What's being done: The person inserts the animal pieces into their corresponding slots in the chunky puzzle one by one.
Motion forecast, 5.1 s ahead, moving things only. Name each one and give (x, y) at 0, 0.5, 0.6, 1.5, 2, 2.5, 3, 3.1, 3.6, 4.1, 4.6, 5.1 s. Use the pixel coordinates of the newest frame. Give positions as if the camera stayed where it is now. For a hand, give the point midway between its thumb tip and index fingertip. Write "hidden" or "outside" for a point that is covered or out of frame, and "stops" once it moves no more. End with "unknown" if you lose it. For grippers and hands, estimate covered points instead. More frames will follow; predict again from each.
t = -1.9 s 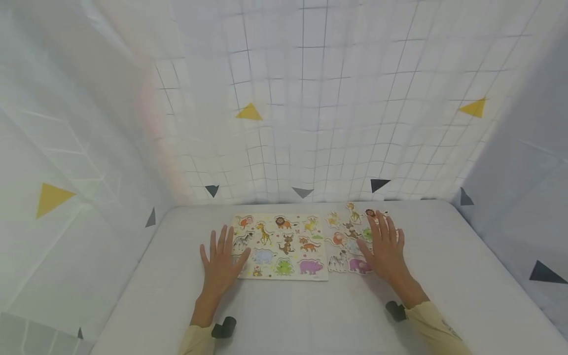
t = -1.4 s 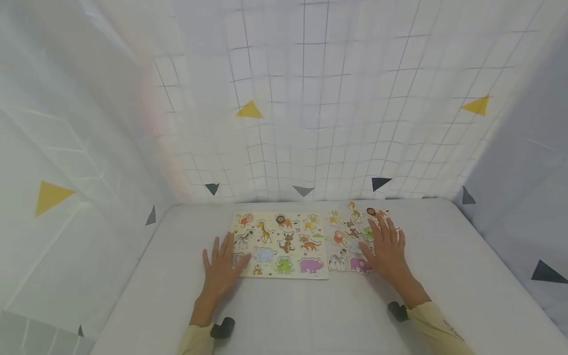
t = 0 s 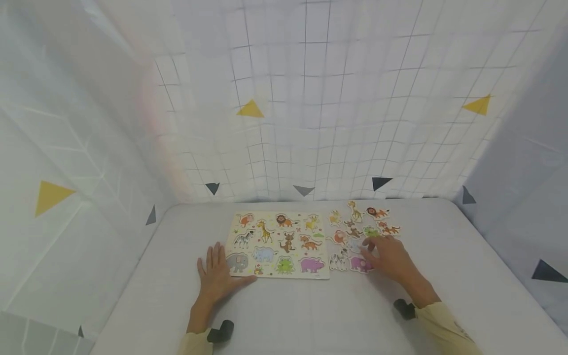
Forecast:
purple rhino puzzle piece: (360, 263) (360, 263) (361, 263) (356, 258) (335, 256) (313, 259) (310, 263) stops
right hand: (368, 249) (366, 265) (367, 265) (363, 261) (343, 258) (323, 259) (318, 264) (317, 264) (318, 265) (317, 265) (342, 244) (365, 244)

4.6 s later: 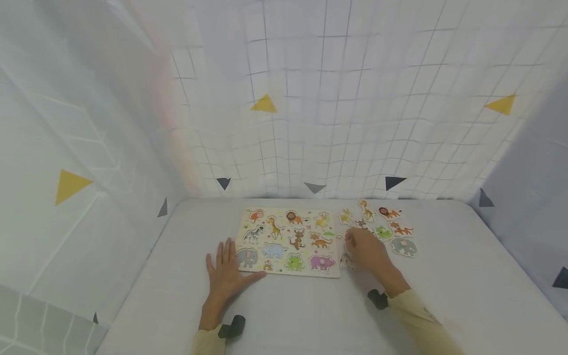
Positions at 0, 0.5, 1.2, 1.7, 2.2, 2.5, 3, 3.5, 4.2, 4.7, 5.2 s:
light blue hippo puzzle piece: (369, 246) (368, 246) (368, 245) (367, 242) (354, 243) (342, 243) (323, 244) (304, 246) (285, 251) (277, 251) (274, 252)
right hand: (353, 243) (376, 244) (378, 247) (377, 243) (360, 241) (349, 243) (331, 244) (312, 247) (294, 249) (285, 249) (281, 251)

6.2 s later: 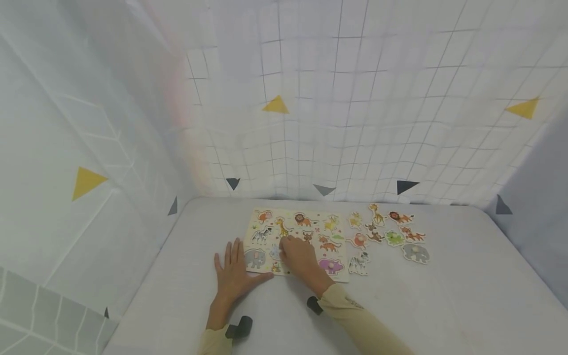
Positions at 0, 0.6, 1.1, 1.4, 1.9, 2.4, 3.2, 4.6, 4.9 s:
right hand: (288, 251) (288, 252) (288, 252) (292, 250) (308, 245) (327, 243) (353, 248) (365, 262) (366, 260)

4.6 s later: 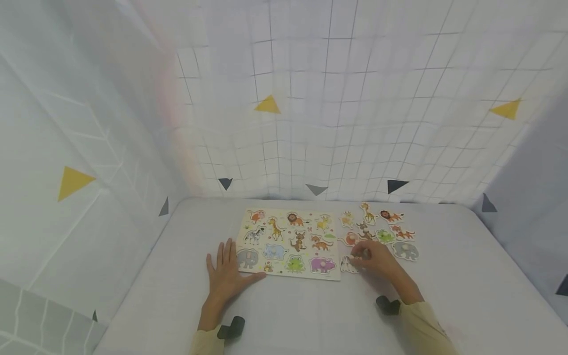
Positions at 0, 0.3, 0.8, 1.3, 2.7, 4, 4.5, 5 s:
zebra puzzle piece: (350, 263) (350, 263) (347, 258) (336, 254) (299, 248) (270, 237) (258, 233) (253, 234)
right hand: (357, 260) (357, 259) (356, 253) (345, 249) (310, 245) (282, 233) (273, 230) (268, 230)

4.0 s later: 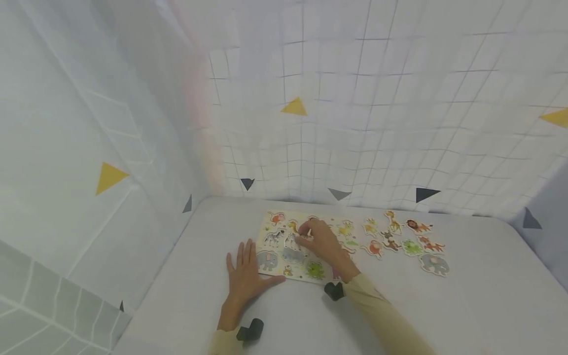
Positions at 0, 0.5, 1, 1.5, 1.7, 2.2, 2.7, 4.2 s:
zebra puzzle piece: (293, 242) (281, 237) (276, 237) stops
right hand: (303, 237) (294, 233) (289, 233) (284, 236) (283, 235) (284, 234) (283, 236) (290, 234)

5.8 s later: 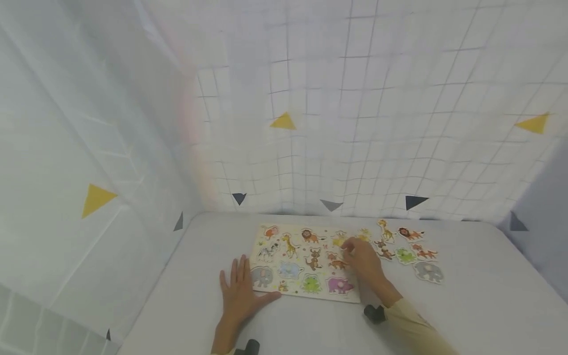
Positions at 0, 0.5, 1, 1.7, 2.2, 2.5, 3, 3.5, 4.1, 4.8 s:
orange-red bird puzzle piece: (370, 256) (370, 256) (369, 257) (369, 256) (369, 255) (363, 250) (339, 245) (317, 241) (296, 235) (280, 232)
right hand: (352, 252) (370, 254) (376, 257) (376, 258) (377, 256) (371, 251) (347, 246) (325, 241) (305, 236) (288, 233)

